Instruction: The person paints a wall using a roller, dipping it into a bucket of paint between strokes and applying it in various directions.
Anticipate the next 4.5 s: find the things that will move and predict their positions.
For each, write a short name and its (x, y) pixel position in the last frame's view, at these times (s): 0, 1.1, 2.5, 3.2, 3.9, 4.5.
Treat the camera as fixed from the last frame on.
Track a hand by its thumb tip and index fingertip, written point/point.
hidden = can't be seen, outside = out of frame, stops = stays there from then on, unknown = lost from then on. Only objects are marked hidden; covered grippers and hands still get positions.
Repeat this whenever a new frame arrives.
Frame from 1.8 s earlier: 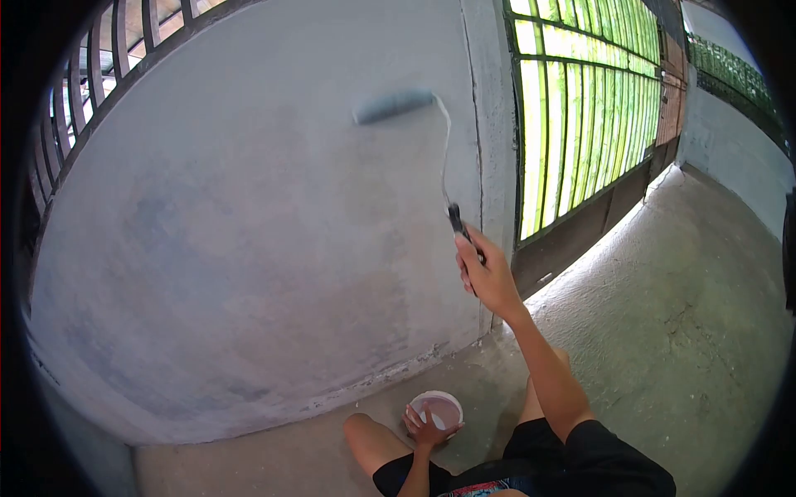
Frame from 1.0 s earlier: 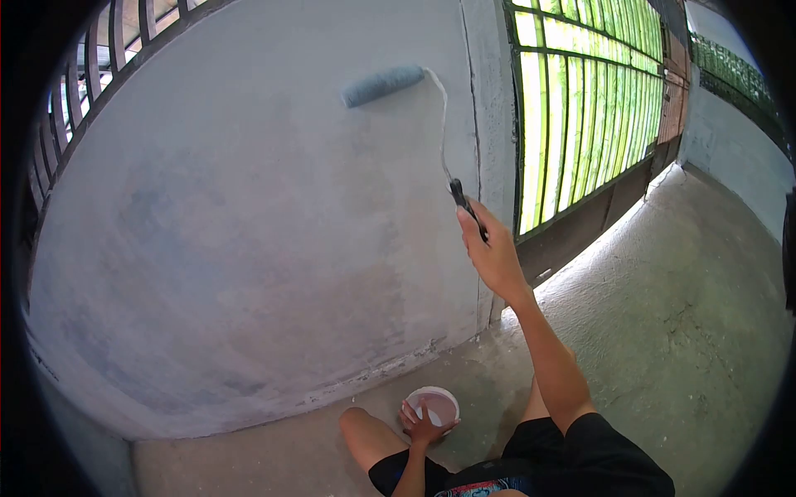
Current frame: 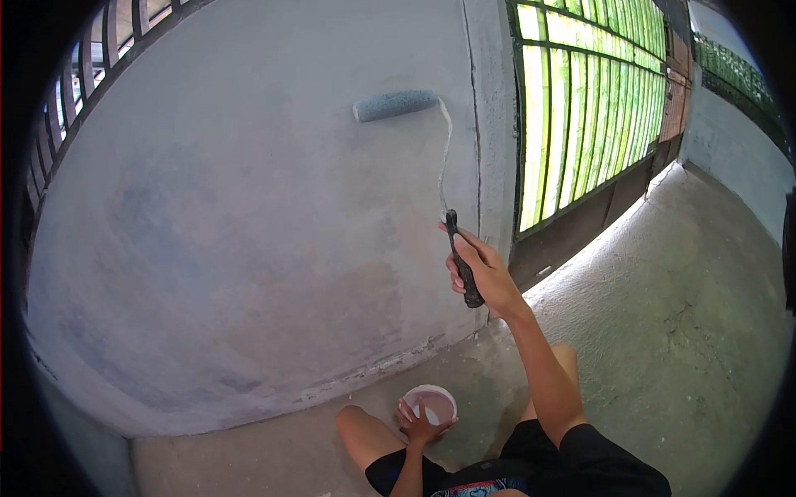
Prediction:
blue paint roller with black handle: (446, 152) (441, 218) (453, 294) (446, 267) (450, 289) (455, 333)
right hand: (457, 240)/(441, 228) (442, 293)/(430, 301) (452, 343)/(456, 359) (443, 322)/(445, 341) (447, 341)/(450, 355) (455, 373)/(462, 385)

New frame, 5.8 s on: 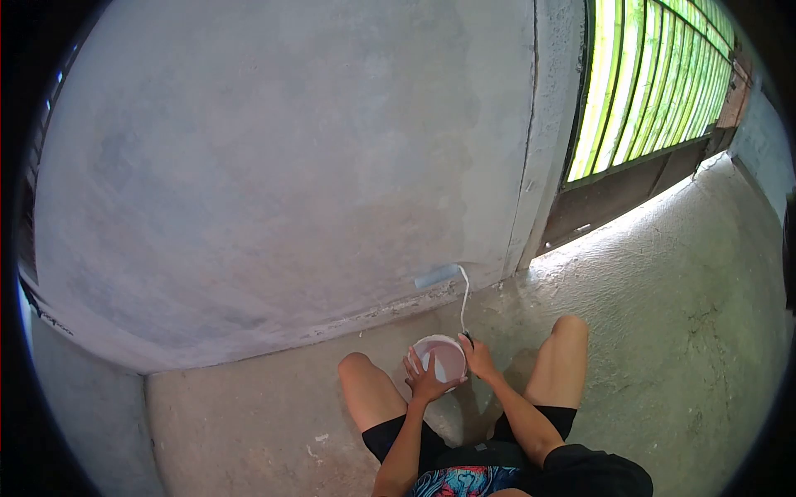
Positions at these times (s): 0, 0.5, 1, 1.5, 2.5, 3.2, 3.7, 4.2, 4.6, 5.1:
blue paint roller with black handle: (465, 298) (465, 299) (486, 263) (480, 278) (504, 256) (498, 265) (498, 273) (510, 210) (507, 240) (497, 247)
right hand: (462, 336)/(464, 345) (462, 337)/(466, 349) (471, 313)/(471, 330) (469, 325)/(471, 338) (491, 304)/(485, 326) (488, 311)/(487, 330) (490, 313)/(491, 327) (497, 271)/(498, 287) (497, 293)/(499, 305) (482, 299)/(484, 312)

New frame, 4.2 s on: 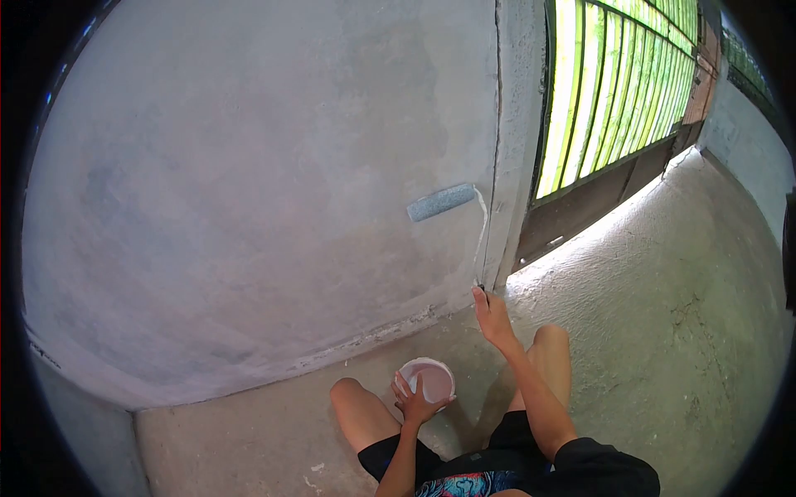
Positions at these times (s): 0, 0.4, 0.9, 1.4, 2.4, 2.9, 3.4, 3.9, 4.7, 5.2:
blue paint roller with black handle: (483, 231) (481, 260) (473, 267) (476, 220) (491, 231) (505, 163) (509, 163) (511, 96) (504, 135) (493, 276)
right hand: (474, 291)/(476, 306) (476, 311)/(479, 323) (462, 318)/(465, 331) (457, 283)/(458, 298) (481, 283)/(481, 304) (493, 225)/(496, 254) (496, 229)/(499, 258) (502, 167)/(505, 211) (491, 203)/(495, 232) (490, 316)/(491, 332)

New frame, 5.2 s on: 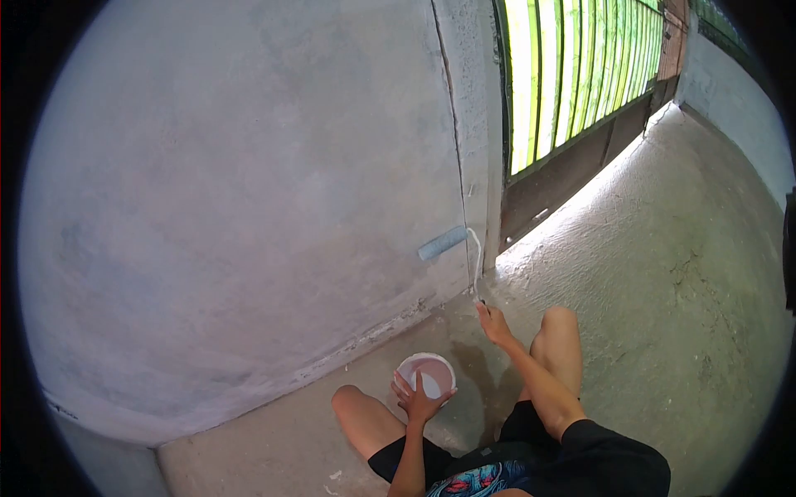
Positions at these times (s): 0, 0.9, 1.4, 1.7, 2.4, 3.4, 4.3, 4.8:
blue paint roller with black handle: (478, 261) (476, 271) (475, 263) (473, 272) (488, 246) (472, 275) (467, 279) (447, 294)
right hand: (479, 304)/(484, 319) (475, 310)/(481, 327) (474, 302)/(480, 320) (469, 311)/(471, 330) (476, 288)/(482, 304) (469, 306)/(460, 331) (462, 304)/(459, 327) (438, 325)/(440, 347)

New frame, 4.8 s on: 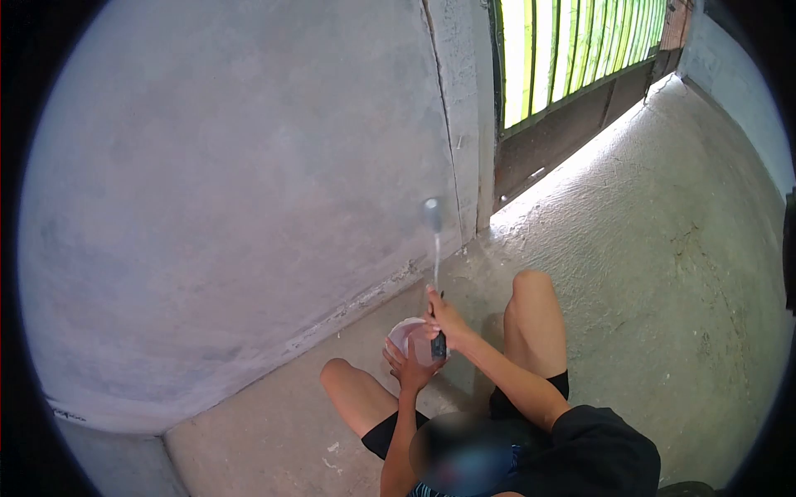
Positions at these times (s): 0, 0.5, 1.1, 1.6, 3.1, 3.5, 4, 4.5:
blue paint roller with black handle: (437, 255) (425, 265) (446, 260) (454, 253) (420, 284) (446, 265) (467, 256) (469, 250)
right hand: (428, 288)/(430, 312) (420, 298)/(425, 322) (439, 285)/(442, 309) (443, 281)/(446, 303) (425, 313)/(438, 331) (444, 301)/(458, 318) (473, 284)/(477, 298) (477, 286)/(485, 302)

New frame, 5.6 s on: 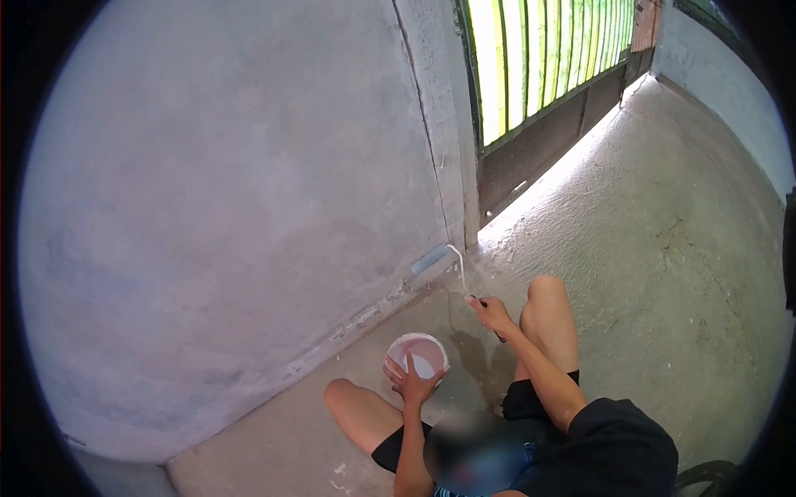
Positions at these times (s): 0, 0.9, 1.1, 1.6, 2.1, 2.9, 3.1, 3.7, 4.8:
blue paint roller with black handle: (461, 270) (466, 252) (467, 264) (463, 260) (465, 274) (461, 278) (461, 279) (457, 273) (435, 282)
right hand: (468, 299)/(479, 314) (475, 288)/(483, 304) (474, 294)/(485, 310) (471, 294)/(480, 308) (467, 297)/(479, 315) (463, 302)/(476, 318) (465, 302)/(476, 320) (462, 302)/(471, 317) (443, 313)/(450, 329)

